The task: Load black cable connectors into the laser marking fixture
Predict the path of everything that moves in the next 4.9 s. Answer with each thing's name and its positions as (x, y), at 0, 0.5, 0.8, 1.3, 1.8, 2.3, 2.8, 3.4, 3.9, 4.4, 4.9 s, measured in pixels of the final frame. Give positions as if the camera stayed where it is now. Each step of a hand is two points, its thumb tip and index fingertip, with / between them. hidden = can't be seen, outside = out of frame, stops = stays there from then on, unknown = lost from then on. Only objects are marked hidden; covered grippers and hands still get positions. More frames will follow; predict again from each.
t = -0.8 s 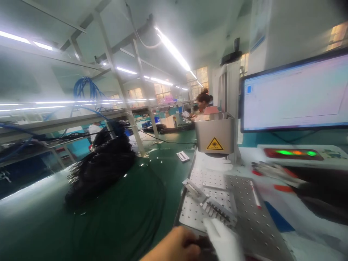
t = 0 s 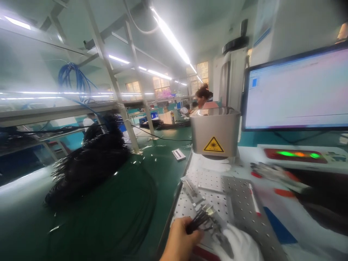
bundle of black cables with metal connectors: (197, 221) (204, 228) (205, 227) (203, 225) (206, 224) (199, 215) (204, 221) (203, 221) (202, 220) (204, 219) (206, 219)
left hand: (203, 233)/(198, 236) (204, 236)/(203, 243) (205, 237)/(203, 242) (205, 237)/(201, 241) (206, 239)/(202, 241) (201, 224)/(199, 223) (201, 233)/(199, 237) (203, 233)/(201, 237) (202, 232)/(197, 235) (205, 230)/(202, 234) (203, 228)/(201, 235)

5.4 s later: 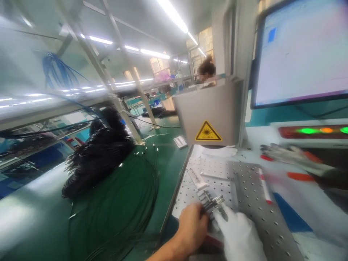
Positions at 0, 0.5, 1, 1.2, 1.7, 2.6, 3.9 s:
bundle of black cables with metal connectors: (208, 207) (206, 204) (192, 202) (195, 202) (203, 202) (201, 204) (193, 198)
left hand: (203, 214)/(205, 220) (203, 216)/(202, 220) (196, 205)/(191, 213) (196, 206)/(191, 216) (199, 209)/(197, 214) (200, 211)/(200, 216) (197, 206)/(191, 211)
right hand: (228, 219)/(215, 211) (234, 224)/(216, 210) (234, 226)/(213, 209) (233, 226)/(213, 209) (231, 226)/(213, 209) (233, 223)/(210, 207) (227, 222)/(209, 205)

